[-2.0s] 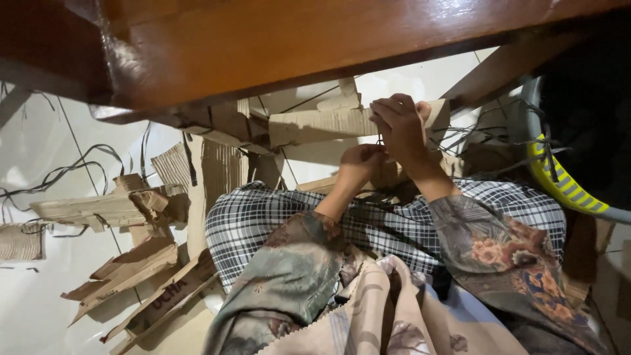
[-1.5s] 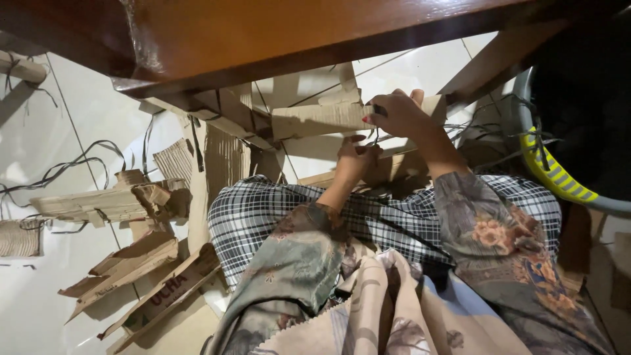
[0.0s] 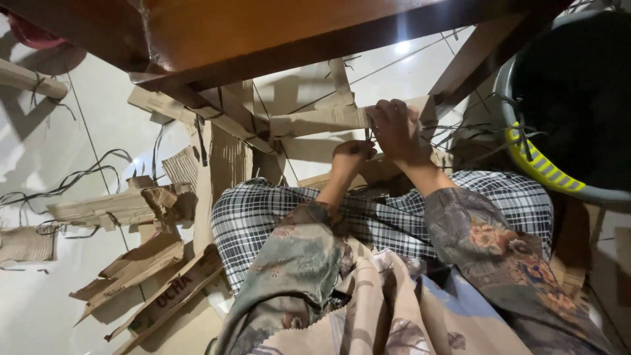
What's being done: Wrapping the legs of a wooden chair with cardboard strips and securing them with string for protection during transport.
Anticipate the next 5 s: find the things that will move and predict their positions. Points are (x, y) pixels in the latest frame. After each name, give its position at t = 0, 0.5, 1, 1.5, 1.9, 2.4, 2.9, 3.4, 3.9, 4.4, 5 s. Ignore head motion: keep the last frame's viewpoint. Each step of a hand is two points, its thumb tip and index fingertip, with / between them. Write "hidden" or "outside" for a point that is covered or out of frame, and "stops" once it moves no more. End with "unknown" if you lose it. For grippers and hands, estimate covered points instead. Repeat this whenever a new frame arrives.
black plastic string: (369, 128) (365, 129) (361, 126) (367, 123) (363, 117) (363, 119) (365, 116) (363, 117) stops
brown cardboard strip: (328, 120) (326, 123) (321, 128) (324, 129) (321, 126) (320, 129) stops
left hand: (368, 145)/(371, 145) (363, 139)/(368, 140) (359, 138)/(360, 134) (366, 126)/(367, 123) (364, 124)/(367, 122) (365, 131)/(369, 129) (366, 126)/(357, 109) (361, 130)/(353, 101) (362, 125)/(362, 118) (353, 118)/(355, 118) (337, 108)/(344, 108)
right hand: (373, 124)/(369, 110) (364, 127)/(366, 116) (359, 133)/(356, 134) (363, 128)/(373, 118) (368, 125)/(375, 123) (366, 127)/(363, 130) (372, 118)/(367, 120) (365, 118)/(367, 121) (365, 128)/(368, 121) (363, 126)/(365, 122) (375, 141)/(374, 137)

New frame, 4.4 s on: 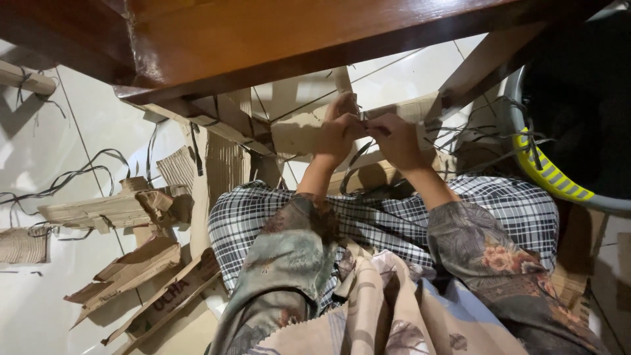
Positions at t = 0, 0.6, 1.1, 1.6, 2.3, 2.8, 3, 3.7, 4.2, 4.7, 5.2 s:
left hand: (356, 120)/(359, 120) (340, 108)/(346, 108) (350, 113)/(353, 108) (349, 113)/(356, 110) (363, 124)/(369, 119) (367, 123)/(370, 122) (364, 120)/(369, 120) (363, 116)/(367, 113) (362, 130)/(360, 103) (359, 131)/(351, 112) (361, 127)/(354, 107)
right hand: (366, 128)/(368, 124) (379, 144)/(378, 139) (368, 130)/(373, 131) (364, 130)/(366, 130) (368, 134)/(370, 133) (368, 120)/(371, 117) (372, 119)/(371, 114) (365, 122)/(367, 119) stops

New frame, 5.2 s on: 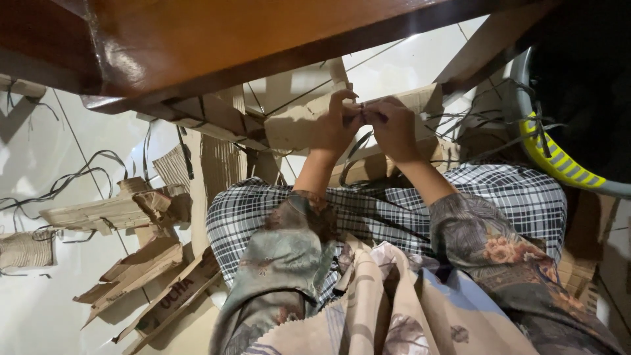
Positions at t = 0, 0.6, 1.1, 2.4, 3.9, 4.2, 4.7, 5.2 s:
black plastic string: (352, 152) (364, 138) (368, 152) (294, 155) (297, 130) (296, 122) (292, 130) (304, 154)
left hand: (361, 119)/(353, 97) (352, 168)/(345, 158) (363, 184)/(359, 166) (302, 163)/(294, 162) (326, 138)/(323, 137) (312, 140)/(311, 138) (300, 146)/(304, 145) (306, 141)/(304, 144)
right hand: (366, 113)/(365, 109) (363, 159)/(362, 159) (368, 155)/(379, 173) (296, 134)/(286, 122) (271, 137)/(281, 108) (285, 131)/(287, 113) (279, 146)/(296, 142) (276, 148)/(302, 140)

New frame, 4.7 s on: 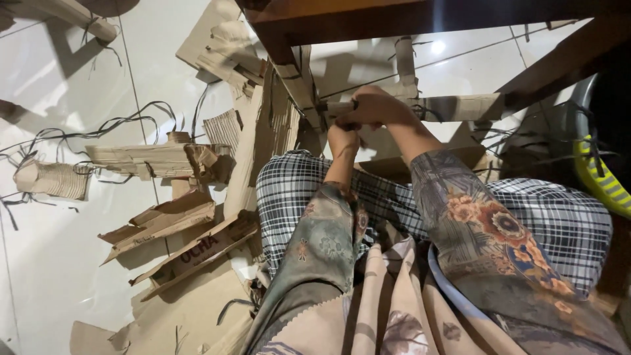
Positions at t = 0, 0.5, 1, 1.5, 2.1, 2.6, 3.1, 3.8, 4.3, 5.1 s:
black plastic string: (355, 108) (359, 135) (360, 130) (350, 116) (340, 111) (354, 108) (352, 107) (353, 110) (351, 104) (354, 115)
left hand: (351, 130)/(354, 130) (358, 126)/(352, 130) (364, 131)/(364, 138) (350, 140)/(348, 138) (322, 134)/(328, 128) (351, 113)/(361, 108) (350, 117)/(351, 102) (345, 119)/(345, 84) (356, 115)/(352, 106) (351, 87)/(352, 81)
right hand: (339, 121)/(355, 122) (336, 123)/(362, 120) (336, 118)/(358, 119) (356, 127)/(359, 125) (351, 128)/(346, 125) (356, 121)/(356, 124) (358, 115)/(354, 116) (365, 127)/(350, 119) (357, 119)/(356, 112) (359, 144)/(363, 153)

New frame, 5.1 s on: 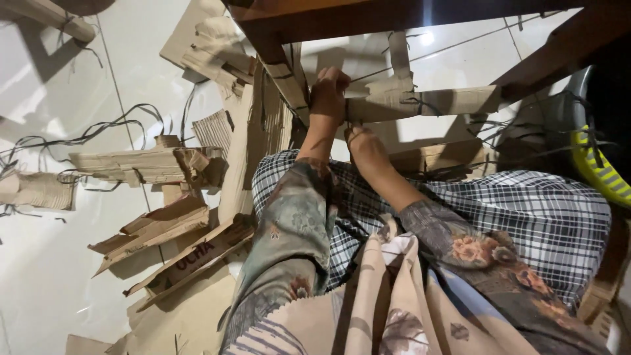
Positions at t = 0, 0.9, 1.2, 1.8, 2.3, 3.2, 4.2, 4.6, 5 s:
black plastic string: (346, 111) (346, 114) (353, 99) (350, 92) (348, 93) (347, 99) (348, 96) (344, 98) (344, 99)
left hand: (342, 83)/(343, 78) (345, 98)/(347, 94) (344, 100)/(348, 98) (348, 102)/(352, 102) (350, 100)/(352, 102) (346, 102)/(351, 102) (349, 108)/(354, 104) (346, 105)/(351, 103) (345, 106)/(349, 107)
right hand: (352, 141)/(356, 151) (362, 147)/(358, 148) (367, 118)/(366, 112) (359, 90)/(371, 61) (341, 108)/(349, 104) (356, 104)/(352, 98) (350, 102)/(351, 100) (350, 109)/(348, 105) (347, 108)/(347, 104)

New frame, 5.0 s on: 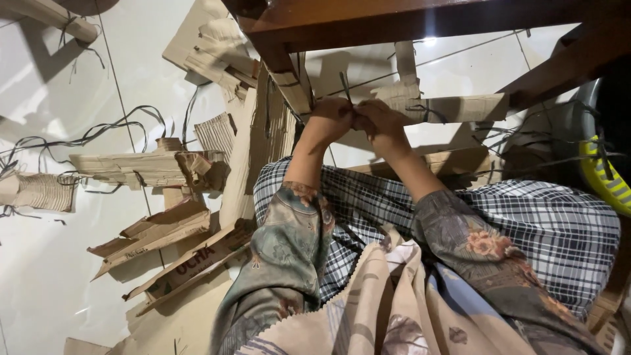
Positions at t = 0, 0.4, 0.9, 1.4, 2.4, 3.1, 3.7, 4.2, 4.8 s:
black plastic string: (351, 106) (350, 102) (354, 105) (352, 112) (354, 111) (354, 113) (361, 115) stops
black plastic string: hidden hidden hidden hidden hidden hidden (458, 181) (510, 164) (519, 147)
left hand: (352, 111)/(356, 112) (351, 114)/(352, 103) (347, 110)/(347, 98) (353, 119)/(339, 73) (349, 116)/(339, 76) (345, 108)/(340, 88) (419, 159)/(436, 144) (497, 174)/(512, 153) (480, 183)/(480, 183)
right hand: (354, 114)/(354, 110) (353, 109)/(356, 108) (358, 110)/(360, 109) (356, 107)/(354, 103) (356, 111)/(352, 107) (366, 126)/(361, 124) (474, 188)/(472, 182) (476, 202)/(477, 194) (506, 159)/(503, 153)

